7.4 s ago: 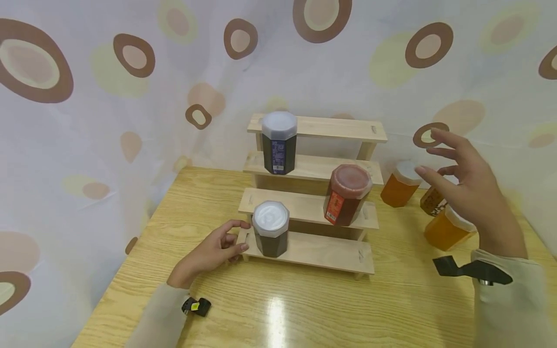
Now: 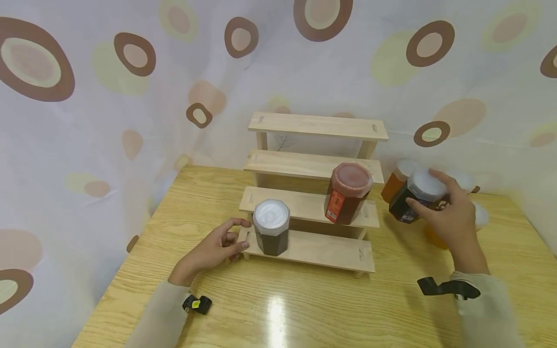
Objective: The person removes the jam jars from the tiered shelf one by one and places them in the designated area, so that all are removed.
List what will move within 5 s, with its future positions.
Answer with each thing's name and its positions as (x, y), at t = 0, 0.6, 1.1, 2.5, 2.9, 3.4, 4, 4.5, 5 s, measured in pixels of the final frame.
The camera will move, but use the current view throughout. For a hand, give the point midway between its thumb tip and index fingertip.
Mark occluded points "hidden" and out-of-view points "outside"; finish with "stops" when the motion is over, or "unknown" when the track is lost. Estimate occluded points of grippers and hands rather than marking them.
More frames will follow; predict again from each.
dark jam jar with purple label: (416, 196) (407, 207) stops
right hand: (420, 186) (410, 197) (408, 201) (399, 181) (381, 180) (377, 182) (355, 184) (351, 190) (350, 190)

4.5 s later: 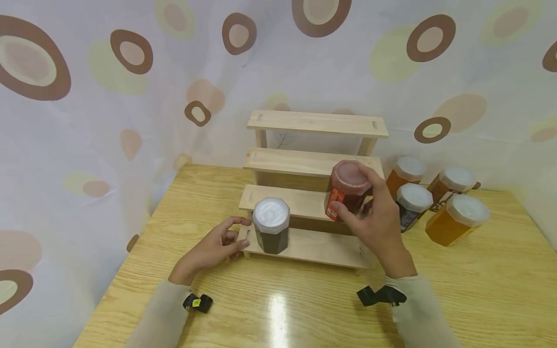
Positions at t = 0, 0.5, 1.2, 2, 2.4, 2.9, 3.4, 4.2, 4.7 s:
red jam jar with red label: (348, 191) (349, 193) (397, 202) (470, 222) (490, 234) (482, 246) (475, 251) (468, 254) (470, 255)
right hand: (352, 187) (350, 188) (403, 197) (479, 215) (485, 225) (487, 238) (480, 244) (472, 248) (476, 247)

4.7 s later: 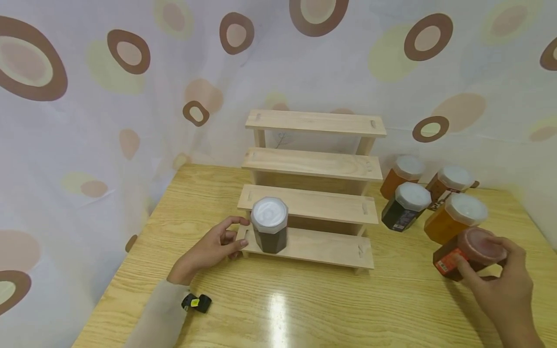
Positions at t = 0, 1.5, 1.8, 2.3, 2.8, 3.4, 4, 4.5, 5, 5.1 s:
right hand: (474, 245) (447, 228) (416, 222) (392, 222) (369, 218) (336, 217) (319, 214) (309, 213) (300, 212) (297, 213)

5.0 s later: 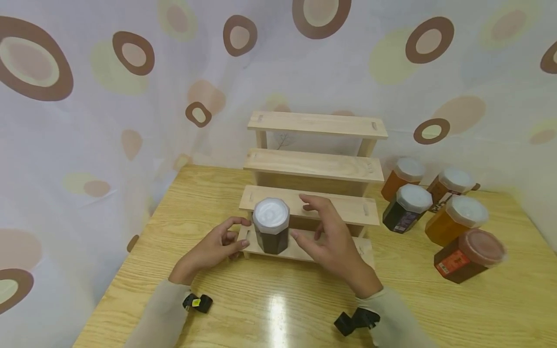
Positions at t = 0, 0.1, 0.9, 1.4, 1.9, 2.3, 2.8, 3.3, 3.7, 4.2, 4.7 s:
plain dark jam jar with white lid: (272, 226) (272, 226) (271, 227) (272, 227) (271, 226) (275, 226) (286, 226) (304, 224) (320, 220) (345, 219) (368, 218)
right hand: (302, 213) (299, 214) (283, 216) (275, 218) (273, 220) (276, 220) (288, 219) (306, 216) (322, 211) (349, 208) (374, 208)

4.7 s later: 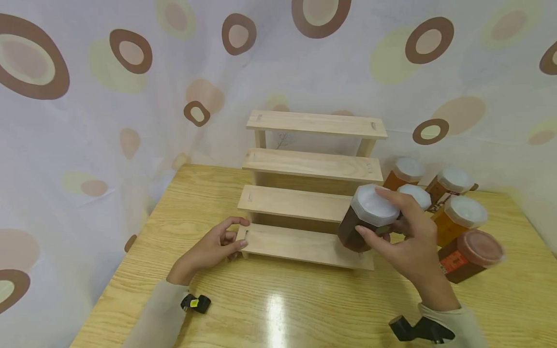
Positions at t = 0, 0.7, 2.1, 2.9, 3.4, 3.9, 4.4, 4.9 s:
plain dark jam jar with white lid: (367, 218) (406, 219) (415, 236) (411, 239) stops
right hand: (373, 209) (412, 213) (419, 229) (415, 231) stops

